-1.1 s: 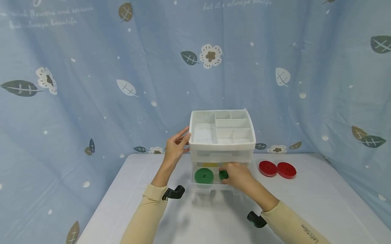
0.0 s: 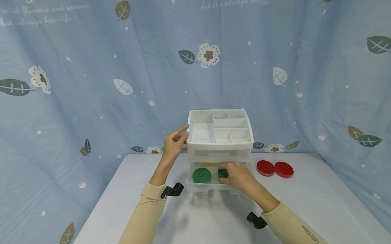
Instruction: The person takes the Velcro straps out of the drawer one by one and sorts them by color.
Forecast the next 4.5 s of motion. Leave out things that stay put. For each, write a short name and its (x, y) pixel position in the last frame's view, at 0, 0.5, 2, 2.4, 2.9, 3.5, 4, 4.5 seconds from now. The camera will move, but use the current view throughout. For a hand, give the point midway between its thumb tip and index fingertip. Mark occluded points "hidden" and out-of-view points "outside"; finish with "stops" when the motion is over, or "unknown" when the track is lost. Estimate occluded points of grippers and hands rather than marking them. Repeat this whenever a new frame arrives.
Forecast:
green Velcro strap roll: (226, 175) (227, 174) (272, 179) (269, 183) stops
right hand: (218, 177) (219, 176) (266, 178) (264, 183) (263, 184) (263, 185) (263, 185) (263, 180)

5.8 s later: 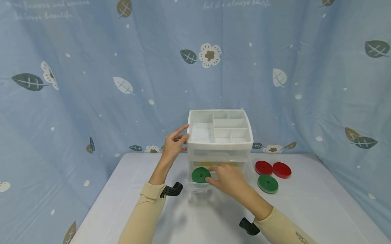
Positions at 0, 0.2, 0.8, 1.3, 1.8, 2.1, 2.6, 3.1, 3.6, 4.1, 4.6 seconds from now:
green Velcro strap roll: (201, 176) (201, 176) (200, 175) (200, 173) (200, 174) (201, 174) (202, 173) (207, 172) (236, 171) (268, 173) (286, 179)
right hand: (206, 177) (202, 176) (194, 177) (194, 177) (194, 178) (195, 177) (195, 176) (200, 173) (228, 171) (262, 172) (282, 178)

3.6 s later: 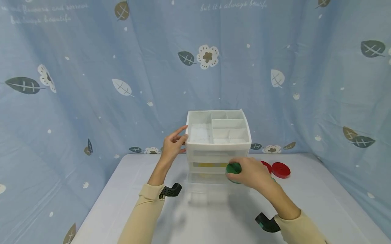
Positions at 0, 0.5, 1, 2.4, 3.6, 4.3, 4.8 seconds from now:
green Velcro strap roll: (235, 172) (268, 174) (285, 179) (286, 184) hidden (287, 185) (287, 185)
right hand: (228, 172) (262, 172) (282, 178) (281, 183) (266, 175) (238, 186) (214, 201)

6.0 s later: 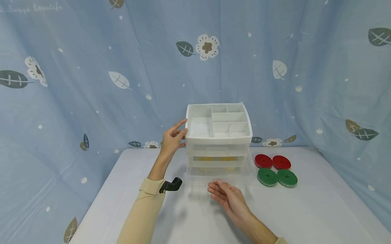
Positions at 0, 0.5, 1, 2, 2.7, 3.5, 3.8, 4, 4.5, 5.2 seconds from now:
clear plastic drawer: (218, 174) (218, 173) (218, 168) (217, 161) stops
clear plastic drawer: (217, 170) (217, 170) (217, 170) (217, 170) (217, 170) (216, 171) (216, 171) (216, 171) (216, 172) (217, 183)
right hand: (215, 183) (215, 181) (215, 173) (214, 163) (214, 165) (215, 174) (216, 172) (215, 172) (215, 174) (217, 194)

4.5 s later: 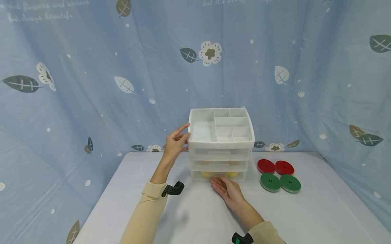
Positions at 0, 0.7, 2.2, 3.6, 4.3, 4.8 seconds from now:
clear plastic drawer: (219, 176) (219, 187) stops
yellow Velcro strap roll: (232, 173) (232, 173) (232, 173) (231, 191) stops
right hand: (217, 178) (219, 198) (216, 200) (226, 193) stops

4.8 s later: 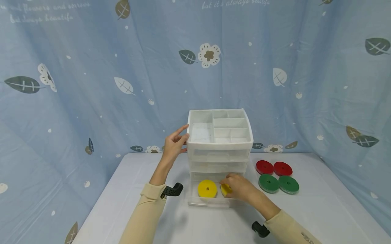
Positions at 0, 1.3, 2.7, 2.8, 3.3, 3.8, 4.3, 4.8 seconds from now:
yellow Velcro strap roll: (229, 188) (262, 189) (271, 202) (271, 202) (272, 202) (271, 201) (271, 201) (274, 200)
right hand: (222, 193) (255, 192) (265, 204) (265, 204) (265, 204) (264, 202) (259, 194) (227, 187)

